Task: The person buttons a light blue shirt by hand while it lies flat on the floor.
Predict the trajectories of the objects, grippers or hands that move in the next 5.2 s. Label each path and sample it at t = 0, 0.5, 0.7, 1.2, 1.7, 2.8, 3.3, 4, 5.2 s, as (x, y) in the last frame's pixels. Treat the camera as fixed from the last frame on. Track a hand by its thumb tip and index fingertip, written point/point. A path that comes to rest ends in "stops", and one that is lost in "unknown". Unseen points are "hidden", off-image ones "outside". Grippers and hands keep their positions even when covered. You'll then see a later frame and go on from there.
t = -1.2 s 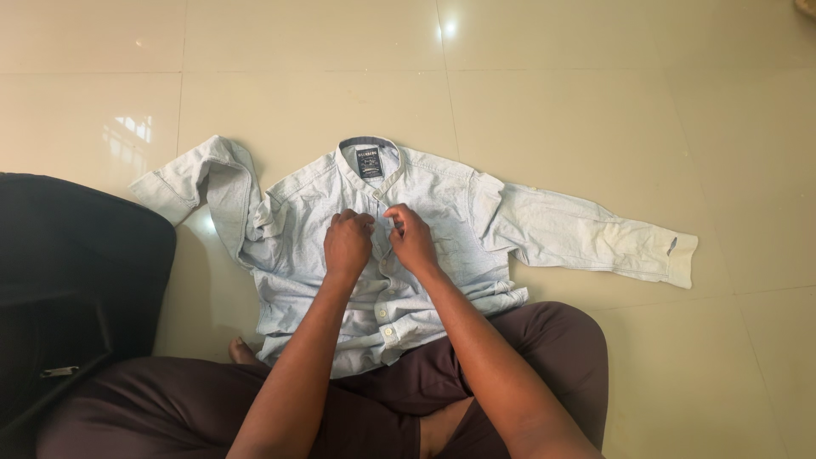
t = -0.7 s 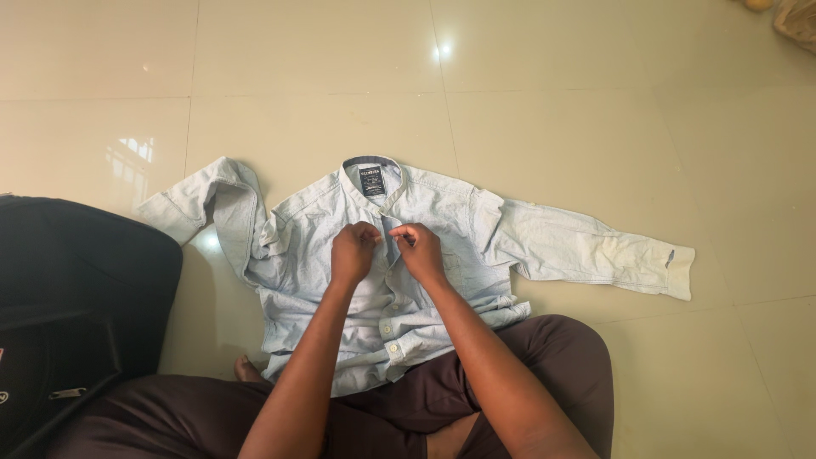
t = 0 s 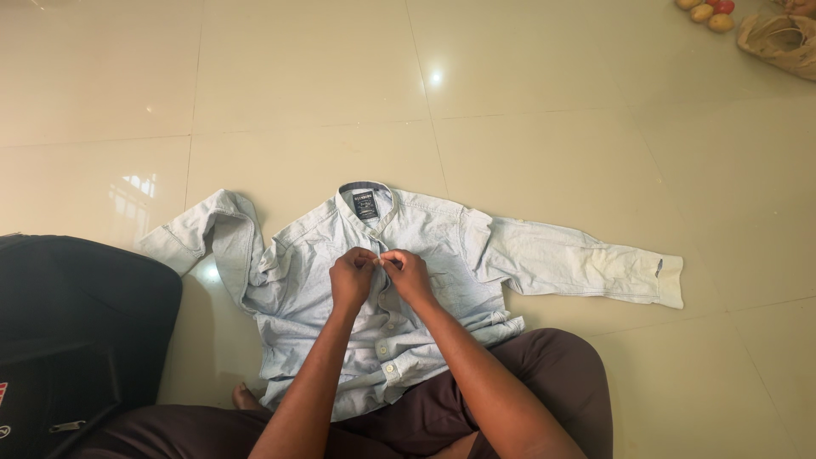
light blue shirt: (381, 296) (381, 294) (382, 294) (382, 293) (382, 290) (381, 289) (380, 290) (379, 288) (369, 280)
left hand: (374, 260)/(373, 256) (372, 260)/(369, 260) (373, 260)/(370, 258) (373, 257)/(372, 254) (373, 256)/(372, 252) (375, 257)/(373, 255) (373, 255)/(374, 252) (373, 255)/(370, 255) (361, 255)/(315, 229)
right hand: (381, 261)/(382, 257) (386, 257)/(382, 250) (384, 259)/(383, 249) (383, 261)/(385, 247) (383, 261)/(386, 245) (384, 260)/(386, 246) (382, 259)/(384, 242) (379, 261)/(380, 253) (451, 271)/(471, 253)

